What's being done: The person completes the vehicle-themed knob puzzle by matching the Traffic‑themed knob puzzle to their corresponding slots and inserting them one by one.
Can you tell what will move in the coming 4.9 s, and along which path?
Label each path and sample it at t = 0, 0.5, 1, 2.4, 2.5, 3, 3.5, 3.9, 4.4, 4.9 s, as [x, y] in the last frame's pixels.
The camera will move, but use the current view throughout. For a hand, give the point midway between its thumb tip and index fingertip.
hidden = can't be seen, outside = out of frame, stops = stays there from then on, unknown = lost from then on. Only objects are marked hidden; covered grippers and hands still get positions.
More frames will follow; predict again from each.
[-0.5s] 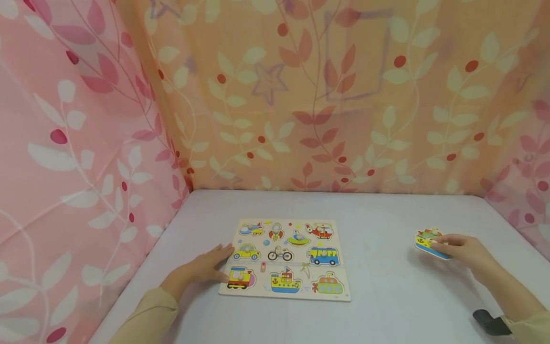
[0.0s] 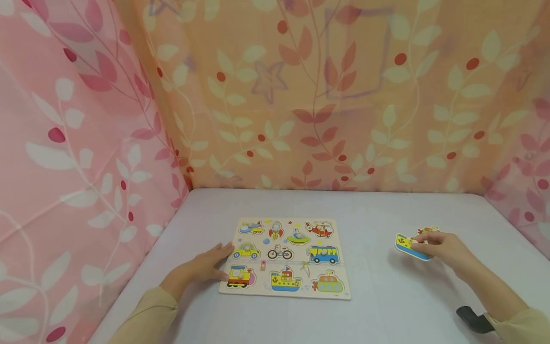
yellow and blue ship puzzle piece: [412, 247] [391, 250] [374, 253] [336, 266] [333, 267] [318, 274] [306, 277] [296, 279] [285, 280] [285, 280]
right hand: [415, 243] [393, 247] [374, 251] [335, 263] [332, 265] [317, 273] [304, 276] [292, 279] [283, 281] [285, 275]

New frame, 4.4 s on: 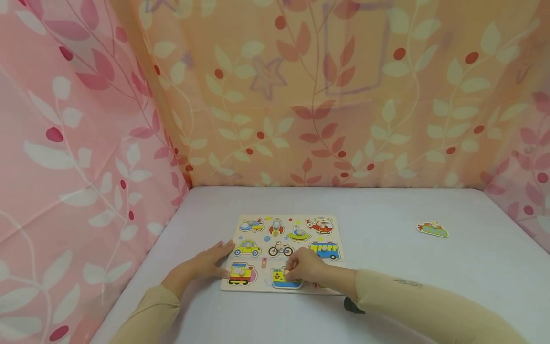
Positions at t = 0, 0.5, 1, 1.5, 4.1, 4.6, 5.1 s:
right hand: [284, 278] [286, 272] [320, 263] [370, 243] unknown

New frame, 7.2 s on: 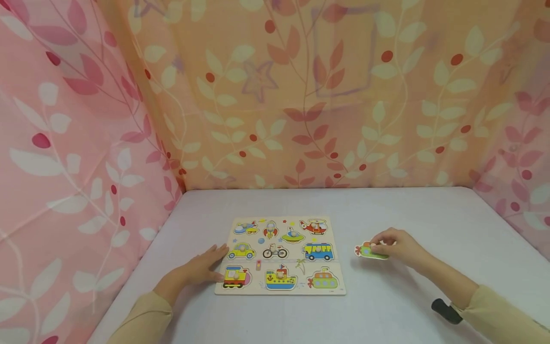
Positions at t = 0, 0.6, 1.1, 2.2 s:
green submarine puzzle piece: [372, 251] [359, 261] [343, 272] [324, 280]
right hand: [371, 249] [358, 260] [340, 270] [324, 278]

